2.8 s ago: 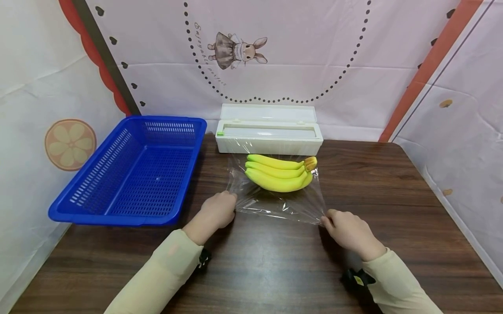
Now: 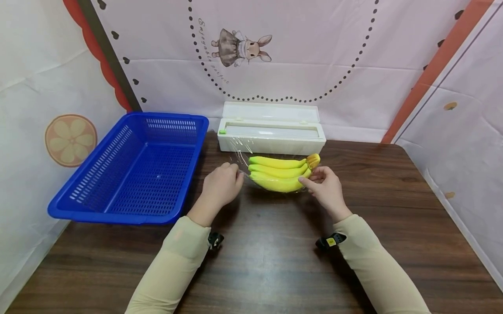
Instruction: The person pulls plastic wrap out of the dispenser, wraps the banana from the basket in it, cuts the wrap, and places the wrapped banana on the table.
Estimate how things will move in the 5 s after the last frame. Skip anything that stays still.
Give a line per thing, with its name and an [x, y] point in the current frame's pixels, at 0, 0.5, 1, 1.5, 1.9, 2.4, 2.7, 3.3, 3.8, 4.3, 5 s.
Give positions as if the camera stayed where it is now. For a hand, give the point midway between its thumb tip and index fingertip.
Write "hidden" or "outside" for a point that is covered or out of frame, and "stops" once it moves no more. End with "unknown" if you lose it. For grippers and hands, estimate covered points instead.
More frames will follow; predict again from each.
clear plastic wrap sheet: [277, 169] [277, 169] [277, 169] [278, 168] [278, 165] [277, 166] [277, 165] [277, 162] stops
left hand: [236, 175] [237, 174] [241, 171] [254, 172] [278, 186] [287, 188] [286, 184] [289, 180] [284, 178] [279, 179] [276, 176]
right hand: [304, 175] [304, 175] [306, 175] [307, 175] [307, 174] [307, 174] [306, 174] [305, 174] [297, 181] [289, 181] [287, 183]

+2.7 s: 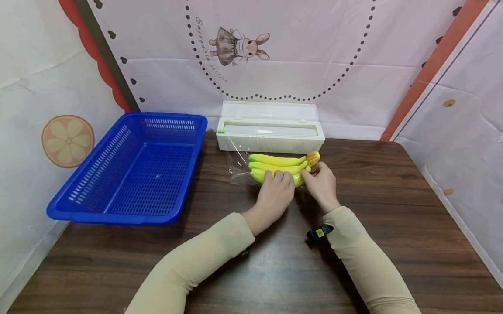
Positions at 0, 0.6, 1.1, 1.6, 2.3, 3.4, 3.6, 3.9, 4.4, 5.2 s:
bunch of yellow bananas: [282, 170] [282, 167] [281, 167] [280, 166] [280, 165] [279, 167] [279, 169] [279, 171] [280, 179] [282, 193]
left hand: [285, 183] [288, 179] [283, 177] [278, 178] [275, 174] [270, 177] [269, 180] [270, 183] [268, 187] [273, 196]
right hand: [305, 172] [304, 172] [296, 180] [288, 180] [286, 182] [285, 180] [285, 181] [286, 183] [288, 187] [291, 193]

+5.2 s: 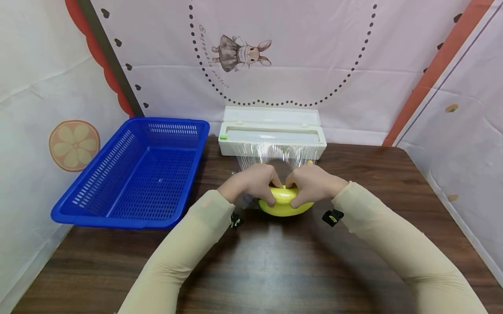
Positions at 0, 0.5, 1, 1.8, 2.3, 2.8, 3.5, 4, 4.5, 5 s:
bunch of yellow bananas: [283, 197] [283, 199] [284, 195] [286, 189] [285, 187] [285, 185] [283, 183] [282, 184] [280, 180] [280, 178]
left hand: [274, 200] [275, 200] [276, 195] [275, 194] [274, 190] [275, 189] [276, 186] [276, 185] [275, 179] [276, 177]
right hand: [293, 197] [292, 199] [291, 197] [291, 191] [287, 187] [281, 181] [280, 186] [284, 189] [283, 183] [284, 180]

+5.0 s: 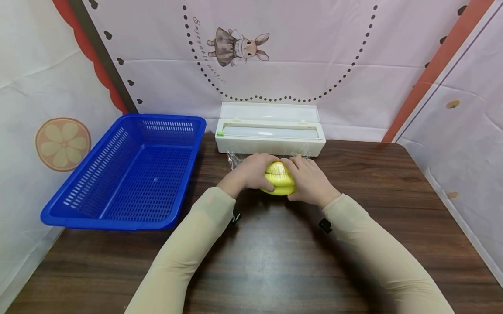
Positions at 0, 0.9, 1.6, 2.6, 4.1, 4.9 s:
left hand: [274, 175] [270, 172] [270, 173] [270, 180] [266, 168] [276, 177]
right hand: [282, 178] [281, 174] [281, 173] [279, 175] [281, 176] [280, 167]

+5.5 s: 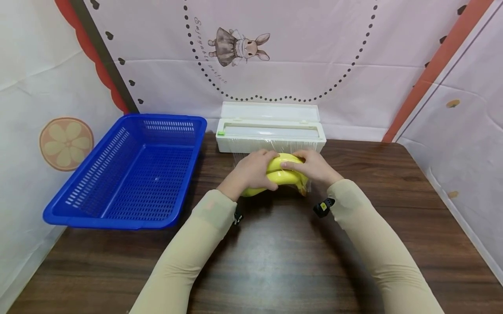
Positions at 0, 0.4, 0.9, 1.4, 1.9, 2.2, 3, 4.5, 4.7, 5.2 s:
bunch of yellow bananas: [280, 172] [281, 171] [281, 169] [279, 166] [279, 164] [279, 164] [276, 162] [272, 161] [270, 161] [268, 161]
clear plastic wrap sheet: [279, 167] [279, 166] [279, 164] [279, 163] [279, 162] [279, 161] [277, 159] [274, 157] [273, 156] [268, 156]
left hand: [276, 170] [276, 168] [275, 164] [275, 160] [272, 163] [272, 161] [272, 155] [263, 151] [258, 149] [243, 144]
right hand: [281, 164] [284, 156] [283, 157] [283, 155] [283, 155] [283, 156] [283, 151] [282, 147] [280, 146] [270, 145]

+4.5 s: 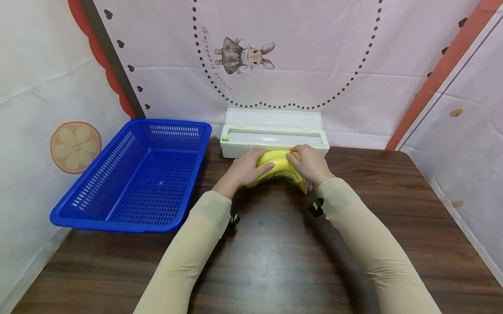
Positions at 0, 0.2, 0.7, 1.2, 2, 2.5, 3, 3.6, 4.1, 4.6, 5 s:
clear plastic wrap sheet: [277, 162] [276, 162] [272, 161] [266, 163] [261, 169] [258, 170] [294, 163] stops
left hand: [267, 156] [262, 154] [247, 149] [235, 150] [233, 151] [233, 151] [232, 152] [233, 152] [233, 152] [228, 147] [227, 147]
right hand: [286, 153] [283, 152] [274, 151] [261, 148] [242, 146] [233, 144] [225, 143] stops

